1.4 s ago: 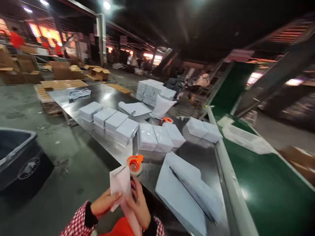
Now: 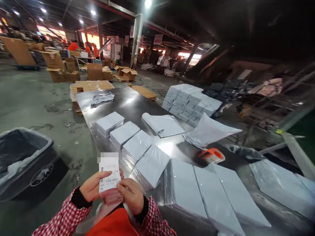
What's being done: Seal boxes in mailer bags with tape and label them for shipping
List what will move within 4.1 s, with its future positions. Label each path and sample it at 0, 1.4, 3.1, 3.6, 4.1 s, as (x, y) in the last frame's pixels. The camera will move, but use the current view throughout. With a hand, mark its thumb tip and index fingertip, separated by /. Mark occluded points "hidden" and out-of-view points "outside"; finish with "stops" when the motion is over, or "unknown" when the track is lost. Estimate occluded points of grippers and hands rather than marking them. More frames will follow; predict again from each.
folded strip of shipping labels: (109, 169) (101, 185) (175, 217) (172, 208) (169, 197)
white shipping label: (110, 180) (182, 182) (187, 185) stops
white shipping label: hidden hidden outside (234, 208) (213, 198)
strip of label backing paper: (106, 208) hidden outside outside outside
left hand: (113, 173)/(121, 171) (110, 183)/(106, 170) outside/(184, 224) unknown
right hand: (119, 189)/(114, 186) (184, 179)/(185, 171) outside (231, 195)/(231, 189) (210, 193)/(212, 183)

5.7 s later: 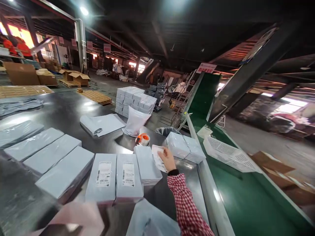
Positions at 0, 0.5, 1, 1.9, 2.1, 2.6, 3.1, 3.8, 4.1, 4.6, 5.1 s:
white shipping label: hidden hidden hidden outside outside (5, 176) (66, 165) (70, 160) stops

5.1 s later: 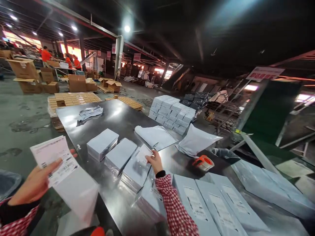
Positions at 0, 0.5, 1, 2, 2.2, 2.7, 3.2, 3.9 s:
folded strip of shipping labels: (54, 161) (77, 150) (73, 150) (46, 157) (51, 153) hidden hidden (46, 136)
white shipping label: (144, 155) (138, 161) stops
white shipping label: hidden hidden (71, 153) (61, 152) (71, 145) (133, 124) (122, 150) (123, 147)
strip of label backing paper: (81, 197) (91, 172) (66, 177) (42, 184) (49, 178) hidden hidden (66, 153)
left hand: (65, 157)/(70, 151) (86, 147)/(87, 143) (76, 143)/(85, 143) (46, 151)/(63, 152) (46, 153)/(65, 148) unknown
right hand: (146, 154)/(151, 151) (140, 161)/(145, 152) (99, 145)/(100, 135) (80, 136)/(79, 137) (86, 132)/(86, 134) (133, 128)/(138, 128) (123, 150)/(130, 143) (75, 137)/(73, 131)

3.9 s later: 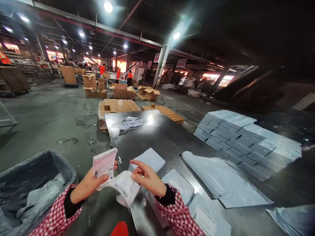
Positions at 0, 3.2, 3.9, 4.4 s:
folded strip of shipping labels: (105, 165) (99, 176) hidden hidden
white shipping label: (125, 186) (148, 162) stops
strip of label backing paper: (122, 200) (65, 229) hidden hidden
left hand: (108, 170)/(113, 161) (93, 191)/(113, 183) unknown
right hand: (134, 178)/(128, 162) outside/(73, 231) unknown

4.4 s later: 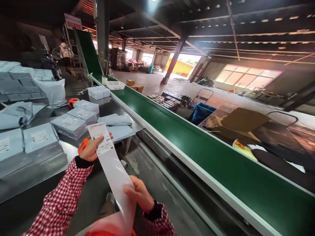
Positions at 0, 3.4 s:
strip of label backing paper: (121, 190) outside

